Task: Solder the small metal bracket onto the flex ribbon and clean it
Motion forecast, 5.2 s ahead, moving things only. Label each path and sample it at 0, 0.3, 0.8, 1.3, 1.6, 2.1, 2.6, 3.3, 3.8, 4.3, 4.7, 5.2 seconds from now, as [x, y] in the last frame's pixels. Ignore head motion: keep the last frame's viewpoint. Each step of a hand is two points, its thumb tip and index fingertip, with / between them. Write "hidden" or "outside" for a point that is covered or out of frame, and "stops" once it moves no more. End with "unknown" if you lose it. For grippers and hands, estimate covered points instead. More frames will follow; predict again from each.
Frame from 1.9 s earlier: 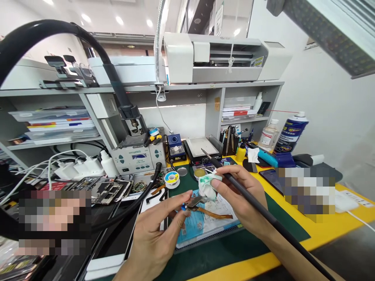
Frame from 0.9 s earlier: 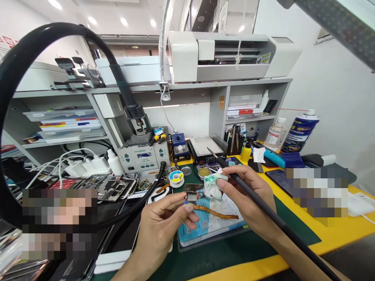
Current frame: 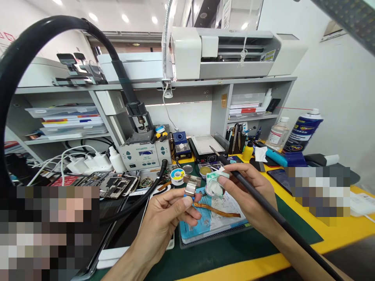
small metal bracket with blue tab: [191, 186] [171, 171] [164, 171] [170, 179] [189, 183] [190, 184] [191, 189] stops
black soldering iron: [240, 177] [237, 173] [206, 174] [212, 161] [240, 143] [236, 166] [232, 173] [231, 175] stops
white and green cleaning cloth: [214, 183] [214, 180] [189, 181] [176, 184] stops
left hand: [192, 197]/[196, 195] [172, 181]/[173, 180] [161, 177]/[164, 177] [166, 180]/[168, 182] [186, 180]/[182, 190] [184, 179]/[186, 187] [186, 184]/[187, 191] [187, 185]/[186, 195] [187, 184]/[188, 194] stops
right hand: [221, 178]/[225, 171] [219, 174]/[222, 167] [186, 178]/[189, 169] [196, 163]/[195, 158] [238, 136]/[232, 139] [230, 163]/[230, 168] [223, 173]/[222, 176] [222, 173]/[226, 180] [223, 173]/[227, 180] [220, 178]/[225, 183] stops

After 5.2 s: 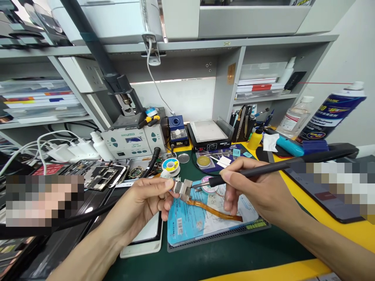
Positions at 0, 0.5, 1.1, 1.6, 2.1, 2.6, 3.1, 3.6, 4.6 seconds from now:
small metal bracket with blue tab: [182, 189] [182, 190] [174, 184] [170, 192] [169, 196] [171, 194] [171, 195] [173, 194] [170, 190]
black soldering iron: [237, 176] [238, 176] [248, 171] [241, 183] [233, 201] [228, 213] [228, 214] [227, 214] [230, 210]
left hand: [179, 183]/[179, 194] [176, 183]/[178, 194] [171, 177]/[171, 189] [173, 187]/[167, 201] [173, 195]/[167, 205] [174, 195]/[163, 203] [173, 195]/[161, 203] [172, 189]/[155, 209] [175, 192]/[166, 204]
right hand: [220, 173]/[226, 183] [222, 172]/[226, 183] [236, 167]/[239, 178] [227, 186]/[221, 181] [216, 204]/[214, 200] [222, 208]/[215, 216] [218, 212]/[210, 218] [219, 212]/[209, 218] [220, 211]/[213, 214]

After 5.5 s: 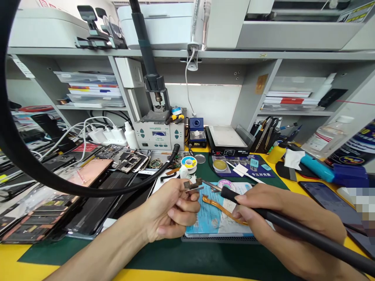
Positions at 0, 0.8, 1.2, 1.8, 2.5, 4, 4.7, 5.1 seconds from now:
small metal bracket with blue tab: [193, 184] [193, 192] [193, 191] [193, 191] [193, 190] [197, 171] [202, 174] [202, 173]
black soldering iron: [257, 208] [248, 216] [248, 217] [250, 217] [249, 216] [266, 210] [259, 219] [260, 219]
left hand: [196, 187]/[190, 196] [199, 191]/[191, 200] [199, 189]/[191, 199] [199, 190]/[192, 200] [199, 189]/[191, 199] [189, 165]/[187, 181] [197, 178]/[193, 183] [197, 176]/[194, 182]
right hand: [244, 210]/[239, 209] [241, 211]/[235, 219] [238, 211]/[231, 217] [239, 214]/[232, 218] [240, 215]/[231, 217] [253, 205]/[253, 200] [249, 207]/[247, 212] [251, 209]/[250, 214]

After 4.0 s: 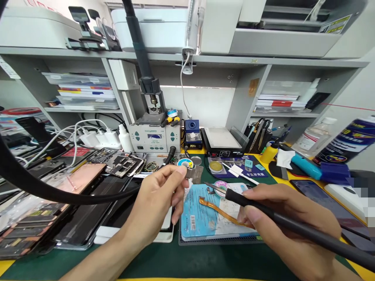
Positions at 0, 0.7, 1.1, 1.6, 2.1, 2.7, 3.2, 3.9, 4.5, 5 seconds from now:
small metal bracket with blue tab: [194, 173] [199, 176] [199, 175] stops
black soldering iron: [261, 210] [254, 219] [255, 218] [262, 207] [265, 203] [271, 203] stops
left hand: [185, 167]/[184, 184] [194, 180]/[190, 186] [194, 178]/[191, 185] [196, 180]/[189, 187] [198, 181]/[189, 185] [197, 181]/[190, 188] [197, 180]/[192, 188] [197, 180]/[194, 188] stops
right hand: [248, 205]/[248, 200] [245, 208]/[242, 213] [247, 210]/[246, 214] [249, 200]/[250, 201] [251, 193]/[250, 202] [256, 189]/[254, 201] [253, 191]/[253, 203] stops

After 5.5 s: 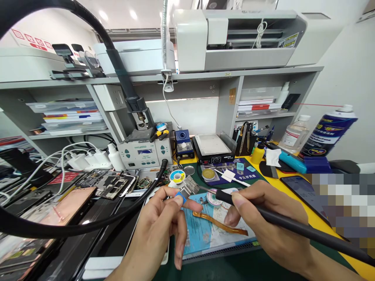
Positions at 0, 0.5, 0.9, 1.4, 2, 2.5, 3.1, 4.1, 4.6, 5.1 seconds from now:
small metal bracket with blue tab: [188, 187] [188, 187] [187, 187] [188, 187] [190, 192] [169, 173] [148, 166] [143, 165] [148, 164] [156, 173]
black soldering iron: [251, 208] [250, 209] [250, 207] [251, 208] [251, 208] [256, 174] [199, 125] [187, 142] [193, 144] [193, 144]
white and green cleaning cloth: [173, 185] [173, 185] [173, 185] [173, 185] [173, 185] [173, 185] [173, 185] [173, 185] [162, 195] [153, 193]
left hand: [183, 192]/[185, 206] [183, 193]/[185, 203] [183, 193]/[184, 204] [185, 193]/[184, 203] [183, 192]/[180, 203] [163, 177]/[160, 184] [142, 170]/[142, 172] [136, 166]/[140, 170] [138, 163]/[142, 171] [151, 175]/[154, 179]
right hand: [233, 195]/[235, 210] [231, 196]/[234, 211] [232, 195]/[234, 211] [233, 195]/[234, 209] [232, 194]/[235, 207] [235, 168]/[237, 173] [187, 129]/[188, 128] [179, 149]/[183, 146] [169, 178]/[174, 175] [163, 174]/[173, 176]

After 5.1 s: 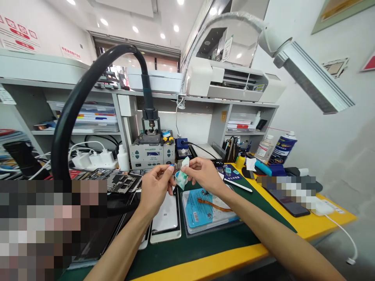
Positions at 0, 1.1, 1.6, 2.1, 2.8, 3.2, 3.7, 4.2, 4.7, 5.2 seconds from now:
small metal bracket with blue tab: [177, 166] [191, 172] [195, 177] [201, 183] [199, 177] [198, 175] [184, 169] [184, 168] [187, 171] [191, 180]
white and green cleaning cloth: [182, 176] [197, 171] [206, 176] [202, 175] [213, 162] [211, 167] [192, 178] [192, 178] [192, 178] hidden
left hand: [176, 166]/[174, 171] [197, 182]/[194, 193] [198, 185]/[195, 198] [201, 191]/[201, 204] [199, 186]/[197, 201] [197, 185]/[197, 197] [182, 174]/[182, 182] [181, 174]/[182, 183] [184, 177]/[183, 187] [186, 186]/[185, 194]
right hand: [181, 168]/[186, 170] [199, 160]/[203, 167] [200, 167]/[201, 174] [203, 175]/[203, 183] [209, 156]/[207, 163] [208, 158]/[204, 161] [205, 187]/[206, 189] [233, 209]/[235, 217] stops

